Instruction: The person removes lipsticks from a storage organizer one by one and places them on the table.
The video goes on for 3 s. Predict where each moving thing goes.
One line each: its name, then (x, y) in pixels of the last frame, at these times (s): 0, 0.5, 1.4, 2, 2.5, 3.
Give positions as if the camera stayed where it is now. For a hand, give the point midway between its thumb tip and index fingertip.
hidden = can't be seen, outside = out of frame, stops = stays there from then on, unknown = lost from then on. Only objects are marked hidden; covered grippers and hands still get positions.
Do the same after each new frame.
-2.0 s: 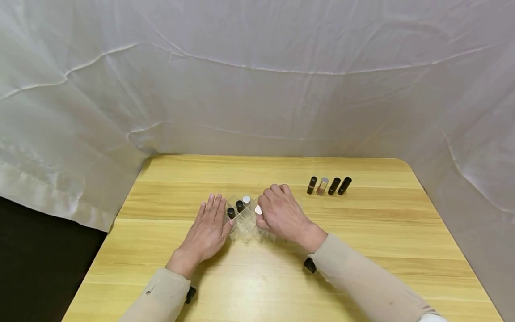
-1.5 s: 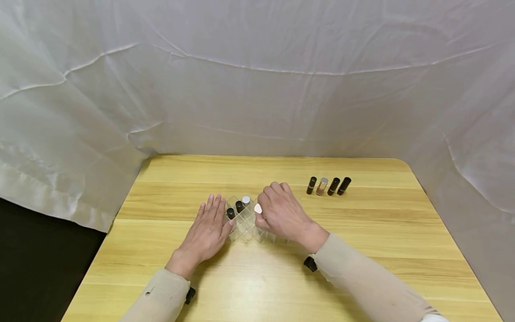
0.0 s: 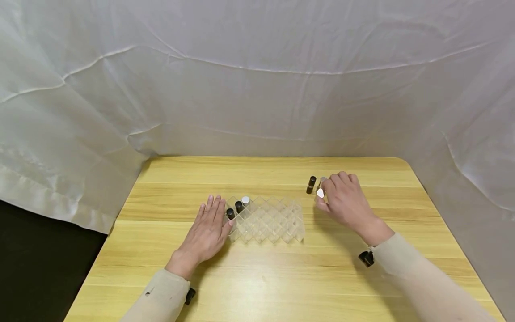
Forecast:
rose gold lipstick: (319, 195) (341, 196) (352, 190) stops
right hand: (327, 194) (347, 196) (362, 186) (361, 182) (361, 181) (358, 175)

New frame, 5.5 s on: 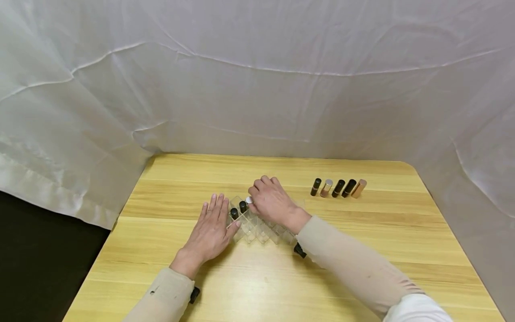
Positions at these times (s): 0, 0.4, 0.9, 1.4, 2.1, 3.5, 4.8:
silver lipstick with white top: (249, 201) (249, 201) (249, 200) (249, 200) (250, 199) (251, 197) (274, 193)

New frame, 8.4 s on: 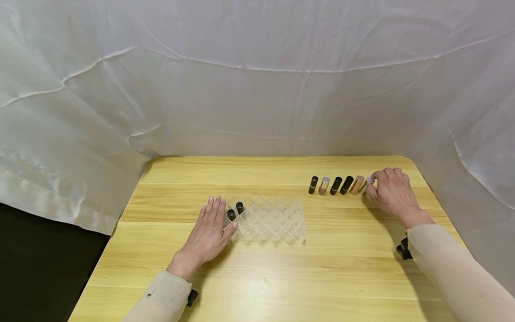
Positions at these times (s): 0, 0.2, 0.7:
right hand: (374, 182) (374, 180) (361, 171)

